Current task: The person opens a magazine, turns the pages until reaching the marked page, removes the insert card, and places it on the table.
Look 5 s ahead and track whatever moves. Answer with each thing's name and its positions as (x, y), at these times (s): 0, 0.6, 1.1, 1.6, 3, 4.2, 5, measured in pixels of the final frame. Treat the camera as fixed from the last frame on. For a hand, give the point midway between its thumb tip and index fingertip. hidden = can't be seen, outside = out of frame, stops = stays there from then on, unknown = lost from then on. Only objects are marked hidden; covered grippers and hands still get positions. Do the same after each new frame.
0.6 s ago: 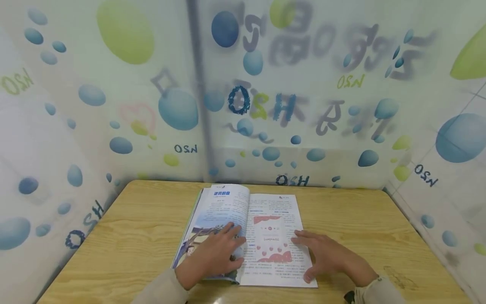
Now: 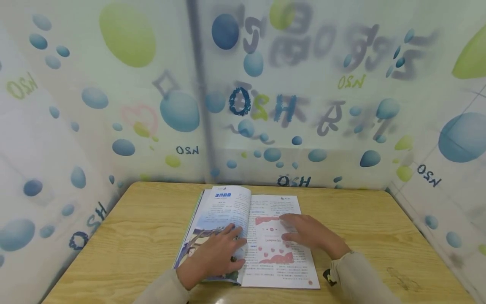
pink and white insert card: (274, 240) (274, 240) (274, 241) (274, 239) (279, 237) (331, 238) (338, 244)
right hand: (277, 228) (270, 228) (270, 229) (269, 227) (283, 218) (334, 218) (335, 228)

